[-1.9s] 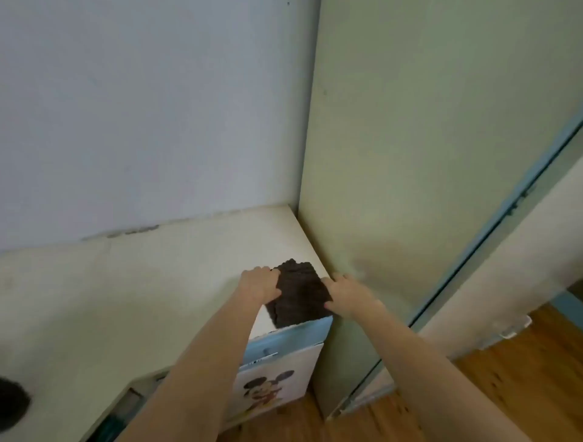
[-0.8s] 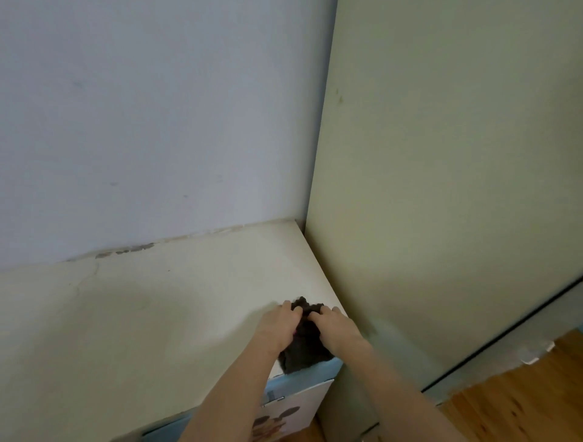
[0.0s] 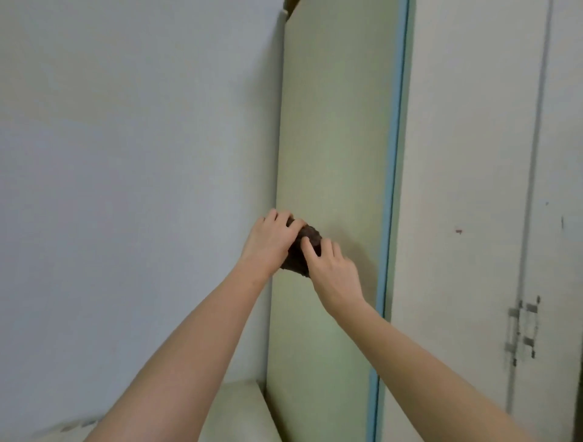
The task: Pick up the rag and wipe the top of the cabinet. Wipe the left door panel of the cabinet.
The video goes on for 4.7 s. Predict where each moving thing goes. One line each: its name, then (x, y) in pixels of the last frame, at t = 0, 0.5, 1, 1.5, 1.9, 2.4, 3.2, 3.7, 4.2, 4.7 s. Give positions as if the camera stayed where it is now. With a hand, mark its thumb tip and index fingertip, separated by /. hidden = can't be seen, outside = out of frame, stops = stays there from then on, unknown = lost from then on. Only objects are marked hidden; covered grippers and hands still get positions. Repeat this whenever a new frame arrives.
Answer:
dark brown rag: (302, 249) (460, 134) (524, 65) outside outside outside (531, 9) (539, 78) (469, 43) (439, 71)
left hand: (279, 235)/(299, 218) (410, 110)/(434, 91) (545, 27)/(559, 29) outside outside outside outside (475, 21)/outside (483, 10)/outside (456, 54)/(436, 50)
right hand: (325, 296)/(313, 256) (442, 154)/(423, 123) (493, 91)/(512, 58) (484, 14)/outside outside outside outside (526, 63)/(543, 47) (449, 29)/outside (412, 71)/(432, 24)

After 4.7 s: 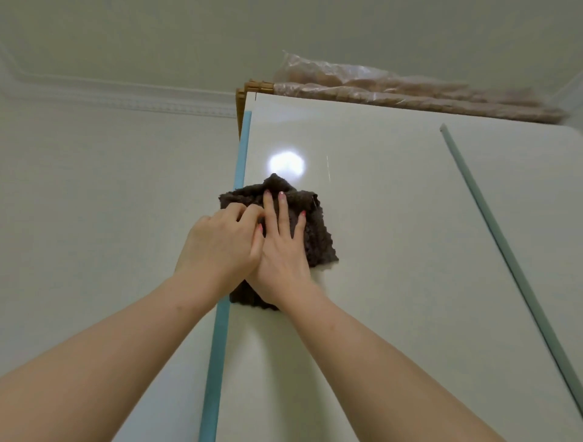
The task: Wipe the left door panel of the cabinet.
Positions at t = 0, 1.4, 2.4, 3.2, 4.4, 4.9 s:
dark brown rag: (278, 237) (464, 300) (336, 362) (511, 348) outside outside
left hand: (258, 224)/(255, 222) (330, 237)/(315, 204) (273, 295)/(260, 261) (337, 314)/(311, 283) (329, 385)/(302, 350) outside/(282, 415)
right hand: (242, 245)/(252, 201) (424, 286)/(439, 253) (290, 371)/(302, 321) (474, 348)/(475, 303) outside/(275, 386) outside

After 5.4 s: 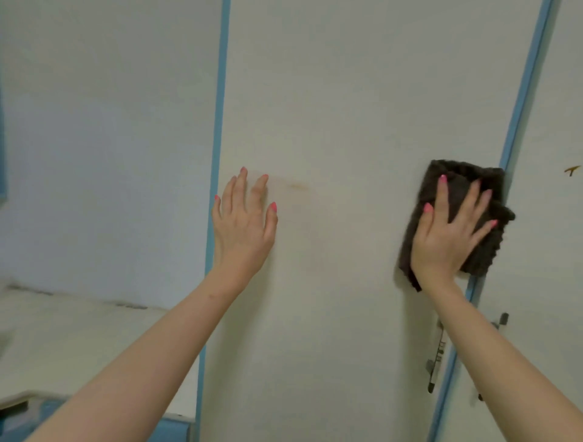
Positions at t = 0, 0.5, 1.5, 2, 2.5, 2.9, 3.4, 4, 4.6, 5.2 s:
dark brown rag: (455, 221) (285, 196) (331, 270) (278, 280) (425, 287) (322, 326) (278, 371) (383, 262) (397, 373) outside
left hand: (271, 204)/(261, 179) (265, 200)/(256, 164) (241, 238)/(251, 231) (235, 262)/(244, 251) (273, 282)/(281, 274) (258, 292)/(266, 283) (257, 304)/(257, 298) (287, 332)/(286, 329) (306, 371)/(304, 371) (297, 403)/(295, 402)
right hand: (430, 204)/(445, 178) (250, 208)/(248, 174) (298, 270)/(304, 241) (254, 292)/(247, 265) (410, 273)/(432, 256) (290, 329)/(296, 299) (260, 384)/(244, 372) (357, 261)/(360, 236) (375, 355)/(401, 337) outside

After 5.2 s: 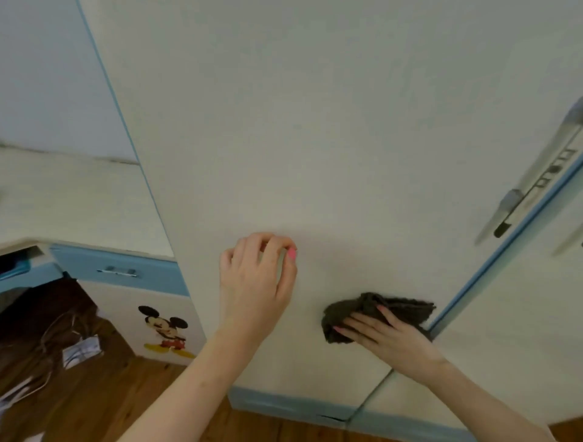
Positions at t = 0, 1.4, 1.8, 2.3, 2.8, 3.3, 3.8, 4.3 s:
dark brown rag: (373, 315) (237, 291) (278, 280) (354, 277) (447, 275) (369, 366) (325, 367) (289, 308)
left hand: (287, 251)/(287, 250) (204, 309)/(207, 308) (232, 315)/(235, 313) (300, 324)/(300, 322) (309, 322)/(312, 322) (283, 345)/(286, 344) (269, 349)/(272, 347) (237, 349)/(241, 349)
right hand: (377, 329)/(341, 315) (225, 313)/(206, 297) (268, 290)/(246, 278) unknown

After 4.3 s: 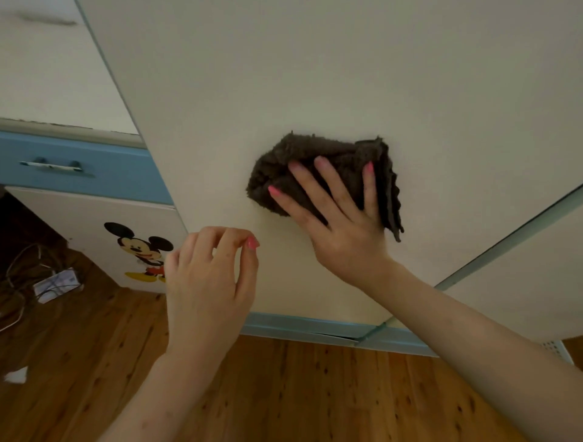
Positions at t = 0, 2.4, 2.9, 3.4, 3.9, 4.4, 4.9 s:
dark brown rag: (326, 180) hidden hidden (312, 312) (389, 275) (392, 321) (474, 275)
left hand: (245, 240)/(250, 245) (235, 258)/(241, 259) (255, 276)/(258, 276) (285, 272)/(283, 273) (307, 262)/(308, 264) (324, 282)/(324, 282) outside

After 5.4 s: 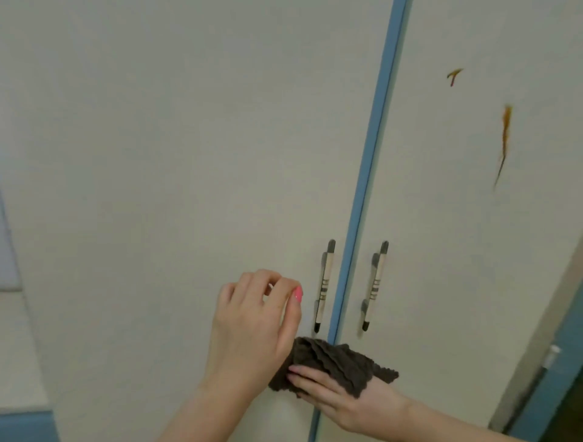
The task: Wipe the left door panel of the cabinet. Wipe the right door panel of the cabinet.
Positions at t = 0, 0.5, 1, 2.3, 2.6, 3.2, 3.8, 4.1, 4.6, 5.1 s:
dark brown rag: (328, 366) (415, 195) outside outside outside outside outside outside outside outside
left hand: (290, 291)/(292, 291) (373, 152)/(366, 158) outside outside outside outside outside outside outside outside
right hand: (339, 378)/(303, 360) (400, 219)/(363, 205) outside outside outside outside outside outside outside outside

